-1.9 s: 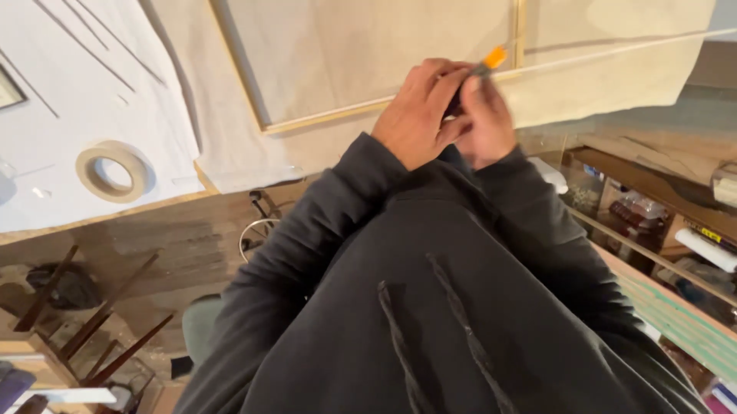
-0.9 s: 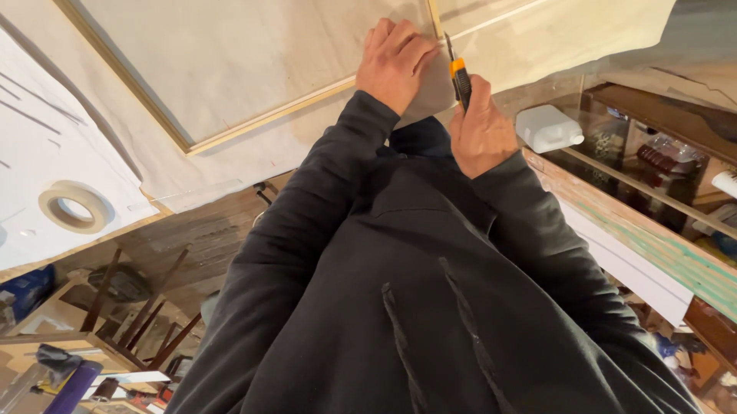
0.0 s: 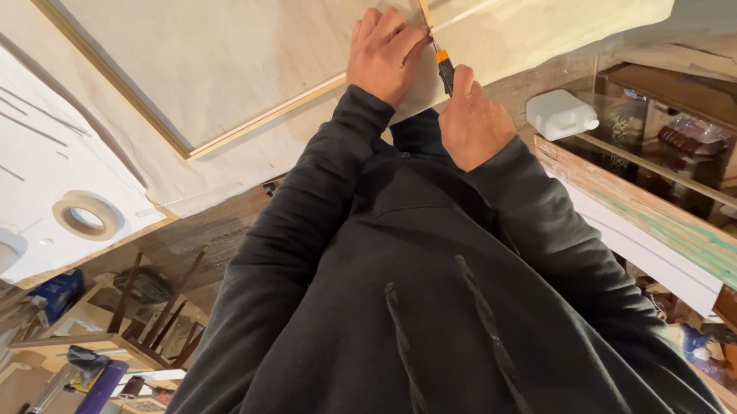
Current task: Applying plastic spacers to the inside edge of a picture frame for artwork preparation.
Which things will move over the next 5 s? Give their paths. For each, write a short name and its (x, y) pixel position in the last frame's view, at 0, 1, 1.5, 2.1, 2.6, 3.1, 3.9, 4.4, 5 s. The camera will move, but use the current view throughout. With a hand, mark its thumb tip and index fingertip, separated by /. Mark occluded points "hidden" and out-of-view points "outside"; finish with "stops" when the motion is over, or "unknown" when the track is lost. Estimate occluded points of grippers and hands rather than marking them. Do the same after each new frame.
orange and black utility knife: (446, 70) (500, 29) (512, 3) outside stops
thin white plastic spacer strip: (311, 93) (301, 92) (294, 95) (280, 154) stops
thin white plastic spacer strip: hidden (466, 14) (454, 36) (436, 73) outside outside outside stops
thin white plastic spacer strip: hidden hidden hidden hidden hidden hidden hidden (67, 109) (230, 92)
left hand: (427, 38)/(422, 38) (427, 43)/(423, 39) (422, 38)/(416, 34) (384, 80)/(391, 67) (283, 68)/(250, 39) (292, 86)/(268, 60) (262, 111)/(250, 145) (118, 149)/(117, 162) (297, 164)/(273, 140)
right hand: (448, 106)/(462, 80) (497, 57)/(521, 26) unknown

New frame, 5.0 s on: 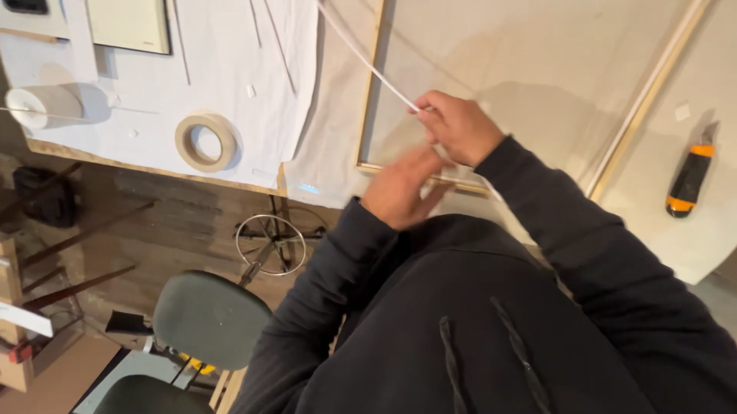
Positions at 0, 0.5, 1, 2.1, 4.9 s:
thin white plastic spacer strip: (409, 103) (522, 169) (531, 153) (479, 158) (467, 168)
left hand: (450, 190)/(454, 165) (383, 138)/(386, 134) (383, 145)/(390, 138) (362, 147)/(362, 143) (570, 189)/(573, 186)
right hand: (423, 111)/(417, 109) (695, 222)/(696, 222) (712, 222)/(711, 214) (583, 169)/(588, 170) unknown

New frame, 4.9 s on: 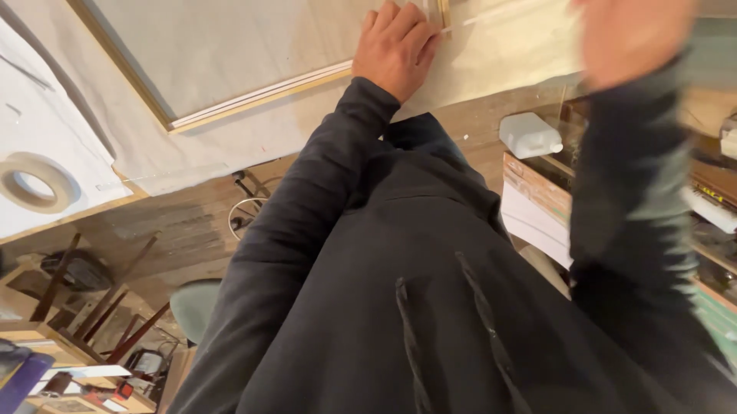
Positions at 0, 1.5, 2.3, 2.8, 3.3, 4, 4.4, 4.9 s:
orange and black utility knife: hidden (458, 74) (455, 72) (507, 37) hidden hidden outside outside
thin white plastic spacer strip: (305, 83) (305, 83) (305, 83) (305, 83) (305, 83) (305, 83) (305, 83) (324, 96)
thin white plastic spacer strip: (305, 77) (307, 77) (307, 78) (309, 80) (305, 82) (315, 89) (315, 89) (334, 89)
thin white plastic spacer strip: hidden hidden hidden (468, 20) (466, 18) (461, 15) (98, 85) (1, 87)
left hand: (436, 38)/(433, 32) (436, 33)/(436, 29) (434, 35)/(434, 29) (433, 38)/(436, 29) (433, 35)/(431, 27) (436, 83)/(443, 53) (155, 85)/(141, 69) (178, 105)/(173, 100)

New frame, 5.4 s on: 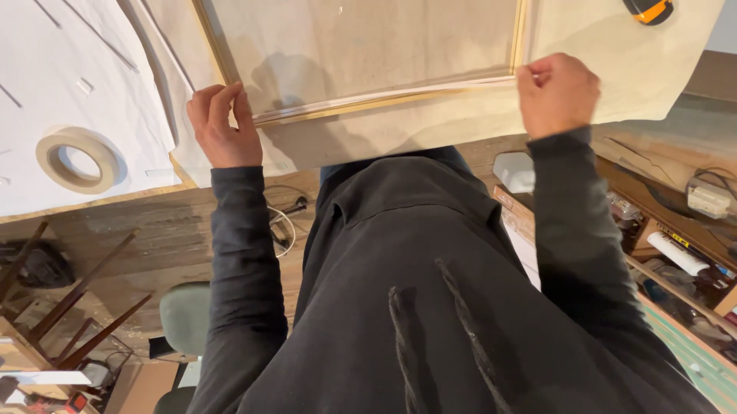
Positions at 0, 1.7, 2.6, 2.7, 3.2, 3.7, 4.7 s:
thin white plastic spacer strip: (386, 98) (411, 2) hidden hidden hidden hidden hidden
thin white plastic spacer strip: (386, 94) (410, 3) outside outside (400, 137) (382, 144) (396, 137)
left hand: (242, 94)/(240, 88) (277, 49)/(278, 44) unknown
right hand: (522, 73)/(530, 77) outside unknown

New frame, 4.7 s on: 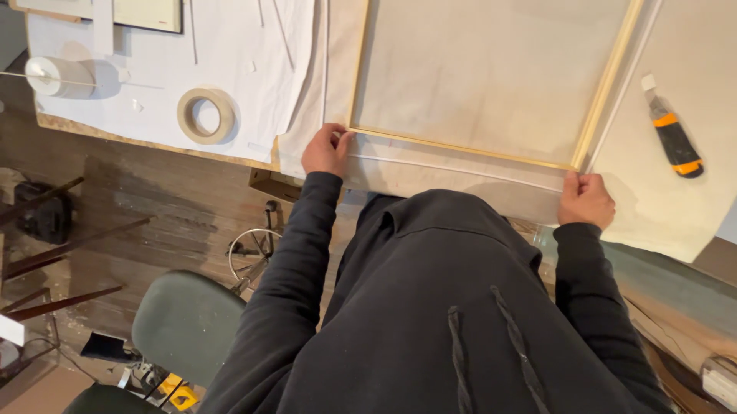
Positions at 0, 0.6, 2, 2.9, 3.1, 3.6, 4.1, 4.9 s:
thin white plastic spacer strip: (458, 169) (465, 176) (428, 153) (404, 143) (403, 143) (397, 142) (437, 140) (466, 206)
wide white paper strip with printed label: (104, 28) (104, 28) (670, 217) (569, 170) stops
left hand: (352, 131)/(342, 131) (151, 57)/(107, 46) (417, 159)/(421, 145) (417, 160)/(420, 153) (441, 163)/(445, 158) (508, 170)/(514, 161) (435, 153)/(434, 143) (400, 209)/(399, 192)
right hand: (570, 172)/(578, 185) (572, 190)/(579, 198) (658, 220)/(645, 209) (584, 196)/(588, 209) (529, 180)/(542, 168) (520, 168)/(521, 169) (571, 173)/(563, 176) (631, 227)/(624, 237)

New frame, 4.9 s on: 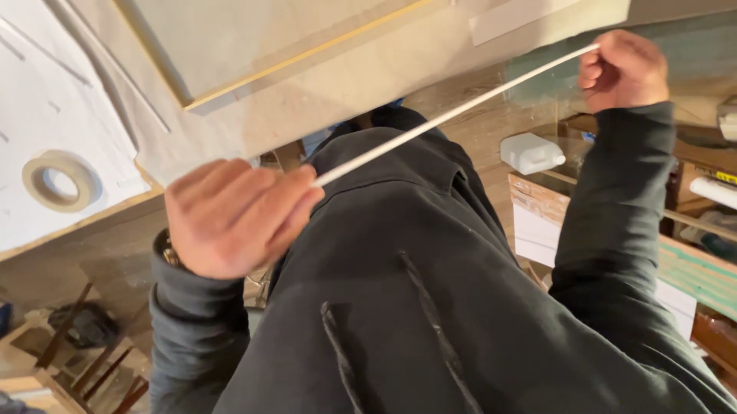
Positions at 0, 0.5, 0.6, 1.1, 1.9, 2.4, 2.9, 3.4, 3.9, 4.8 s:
orange and black utility knife: hidden hidden hidden hidden hidden hidden hidden (371, 106) (351, 118) (355, 123)
thin white plastic spacer strip: (432, 123) (458, 133) (453, 122) (454, 124) (465, 107) (398, 134) (346, 108) (343, 107) stops
left hand: (318, 191)/(303, 175) (374, 190)/(372, 168) (362, 170)/(360, 154) (367, 159)/(359, 148) (415, 110)/(423, 96) (369, 140)/(398, 123) (337, 118)/(352, 110) (335, 113)/(344, 102) (339, 120)/(336, 110) (339, 125)/(338, 105)
right hand: (611, 39)/(608, 55) (601, 59)/(593, 68) (606, 60)/(597, 69) (591, 64)/(583, 65) (538, 81)/(528, 83) unknown

